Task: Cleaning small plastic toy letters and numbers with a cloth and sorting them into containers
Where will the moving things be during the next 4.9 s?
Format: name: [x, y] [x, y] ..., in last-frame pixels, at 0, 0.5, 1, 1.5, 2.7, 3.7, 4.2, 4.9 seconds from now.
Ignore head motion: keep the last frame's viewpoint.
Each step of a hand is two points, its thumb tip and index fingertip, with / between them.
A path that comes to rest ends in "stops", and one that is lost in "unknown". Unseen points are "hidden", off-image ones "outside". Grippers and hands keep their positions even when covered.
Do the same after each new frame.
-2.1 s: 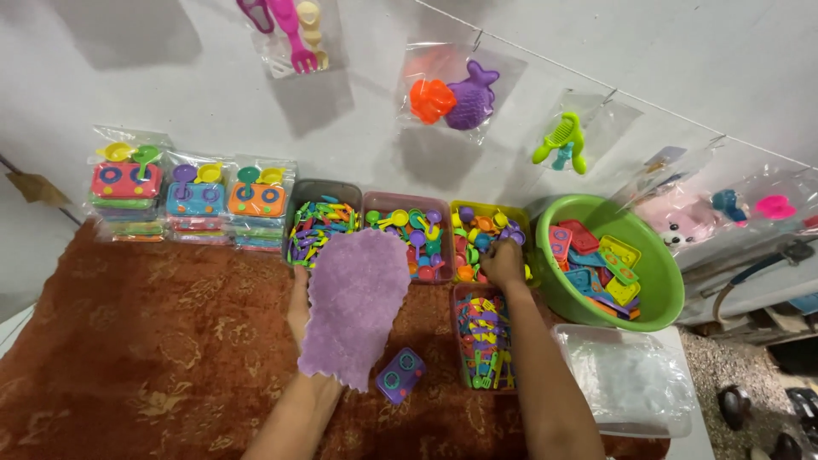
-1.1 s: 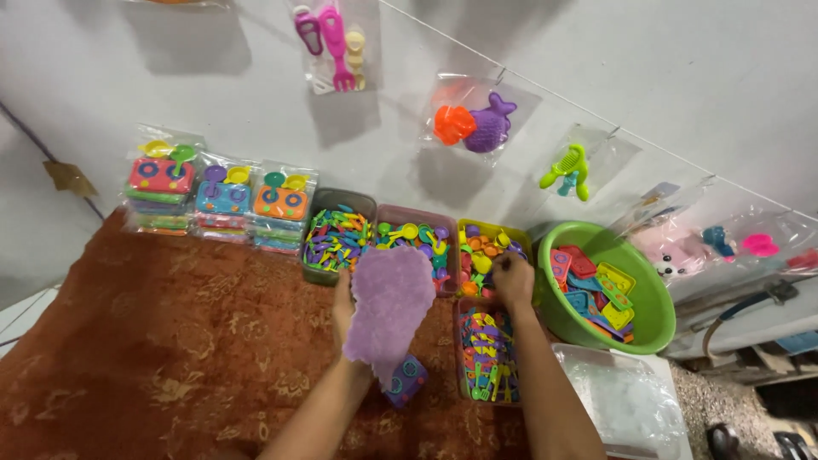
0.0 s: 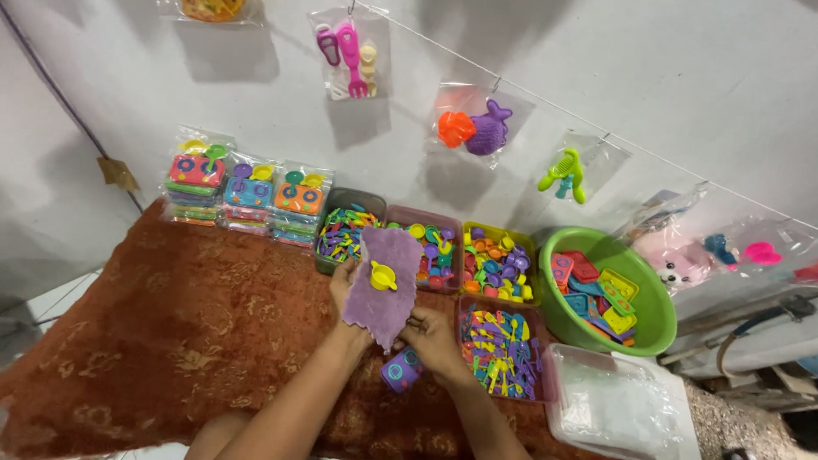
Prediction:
purple and white cloth: [382, 286] [398, 271] [436, 286] [438, 276] [433, 273] [426, 275] [420, 281] [422, 280]
left hand: [364, 261]/[384, 255] [383, 272]/[390, 266] [426, 281]/[427, 270] [424, 277]/[425, 272] [424, 286]/[431, 273] [423, 277]/[422, 268] [419, 270]/[416, 273] [423, 278]/[419, 273]
right hand: [399, 332]/[391, 318] [407, 313]/[409, 286] [420, 305]/[427, 281] [440, 291]/[446, 301] [441, 292]/[436, 277] [427, 293]/[429, 284] [419, 302]/[419, 300] [418, 318]/[413, 291]

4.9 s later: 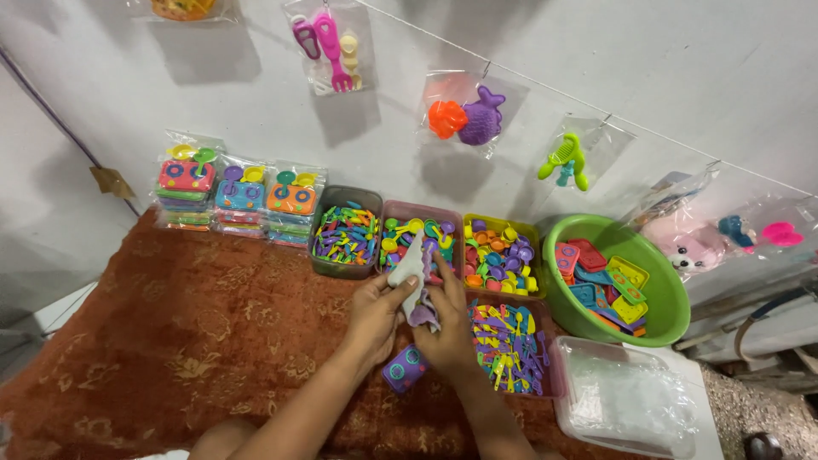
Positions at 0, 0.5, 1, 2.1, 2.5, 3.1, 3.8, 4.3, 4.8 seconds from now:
right hand: [414, 318]/[407, 290] [407, 317]/[409, 294] [409, 302]/[407, 302] [431, 292]/[421, 287] [433, 286]/[429, 281] [449, 288]/[432, 292] [439, 281]/[429, 280] [420, 304]/[415, 298] [417, 306]/[412, 294]

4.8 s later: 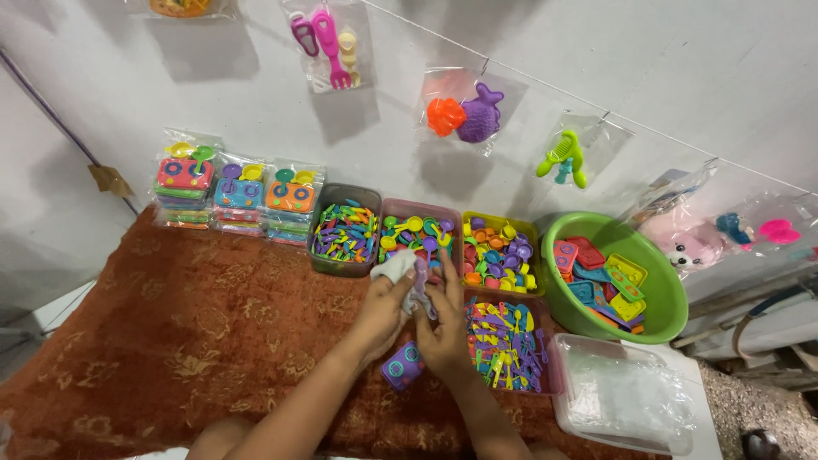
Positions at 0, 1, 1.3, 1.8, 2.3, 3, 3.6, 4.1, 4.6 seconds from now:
purple and white cloth: [408, 279] [415, 282] [415, 283] [422, 281] [413, 285] [416, 288] [418, 288] [410, 306] [410, 274]
small yellow toy pot: hidden hidden [411, 283] hidden hidden [406, 284] [404, 291] [390, 314] [421, 282]
left hand: [417, 264]/[423, 277] [422, 284]/[431, 281] [393, 263]/[422, 268] [423, 278]/[421, 279] [424, 276]/[418, 282] [403, 272]/[415, 273] [396, 260]/[404, 268] [403, 281]/[409, 283] [380, 250]/[397, 256]
right hand: [415, 303]/[410, 292] [411, 312]/[415, 287] [410, 298]/[412, 276] [431, 282]/[424, 270] [423, 292]/[413, 277] [415, 308]/[411, 293] [420, 316]/[409, 295] [417, 335]/[405, 324] [426, 301]/[430, 299]

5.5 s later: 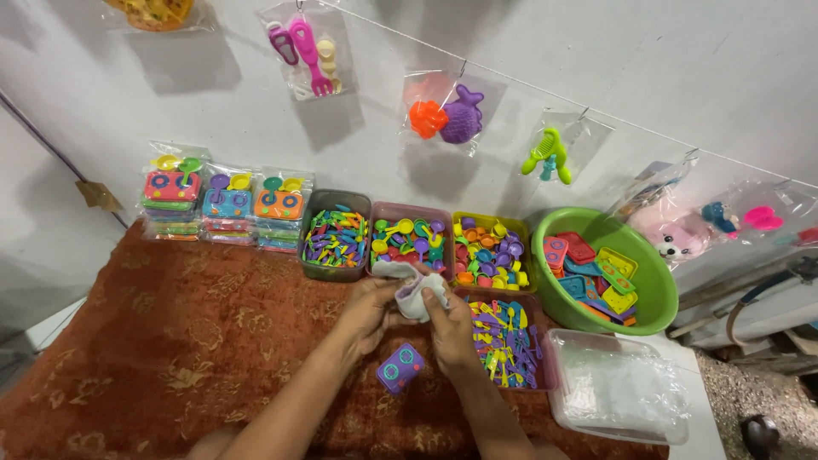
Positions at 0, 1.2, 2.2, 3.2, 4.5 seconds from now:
right hand: [422, 280]/[408, 293] [417, 296]/[412, 287] [404, 307]/[404, 295] [403, 307]/[403, 294] [411, 295]/[404, 300]

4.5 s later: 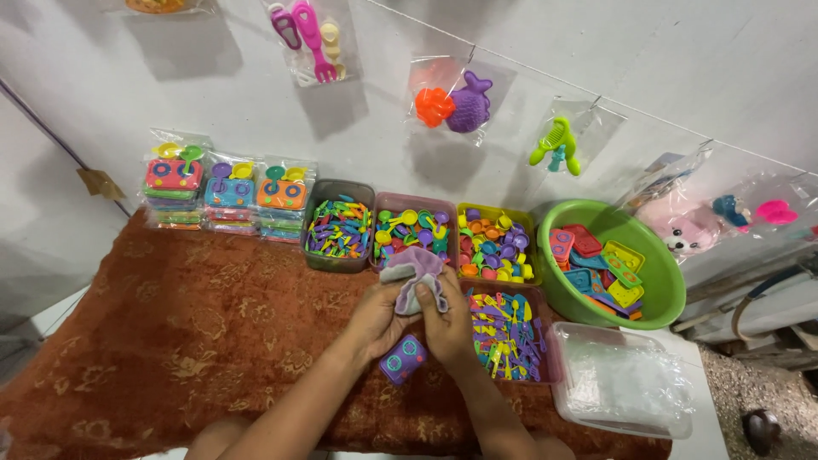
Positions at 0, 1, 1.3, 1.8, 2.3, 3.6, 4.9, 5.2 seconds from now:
purple and white cloth: [415, 279] [408, 275] [398, 278] [415, 279] [403, 273] [417, 274] [412, 282] [413, 275]
left hand: [419, 281]/[422, 281] [411, 280]/[416, 289] [401, 281]/[407, 289] [414, 281]/[416, 282] [405, 270]/[406, 269] [419, 288]/[418, 262] [406, 266]/[414, 270] [422, 280]/[424, 279]
right hand: [416, 287]/[408, 292] [408, 308]/[403, 295] [400, 302]/[398, 296] [421, 280]/[408, 294] [413, 288]/[404, 292] [443, 278]/[434, 267] [420, 289]/[419, 282] [421, 293]/[422, 280]

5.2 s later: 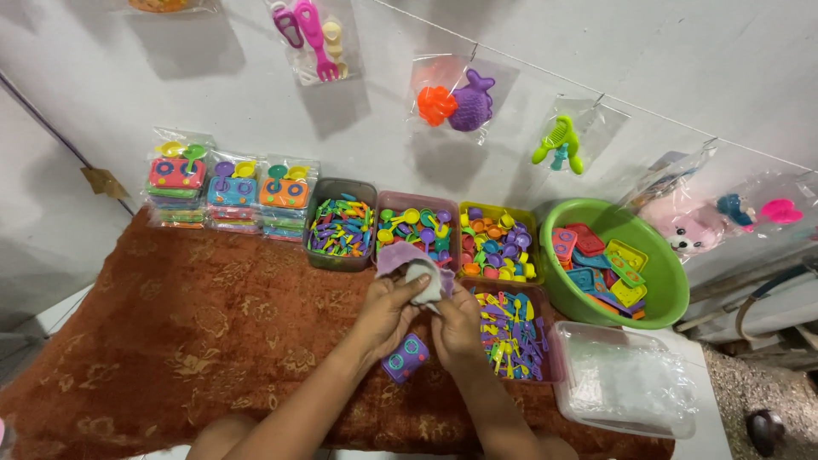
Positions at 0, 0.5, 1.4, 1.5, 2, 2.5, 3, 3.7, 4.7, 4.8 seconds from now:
small yellow toy pot: [423, 273] [423, 275] [400, 281] [398, 271] hidden hidden hidden hidden hidden hidden
left hand: [426, 278]/[427, 276] [409, 274]/[414, 294] [392, 262]/[397, 267] [386, 259]/[391, 265] [404, 266]/[401, 267] [425, 280]/[425, 280] [417, 270]/[419, 276] [406, 266]/[412, 280] [404, 270]/[402, 269] [403, 268]/[401, 267]
right hand: [424, 291]/[426, 278] [413, 299]/[411, 289] [409, 295]/[413, 282] [417, 290]/[422, 269] [423, 282]/[423, 279] [426, 300]/[422, 296] [427, 304]/[418, 279] [411, 319]/[405, 283] [410, 292]/[416, 284] [411, 291]/[413, 286]

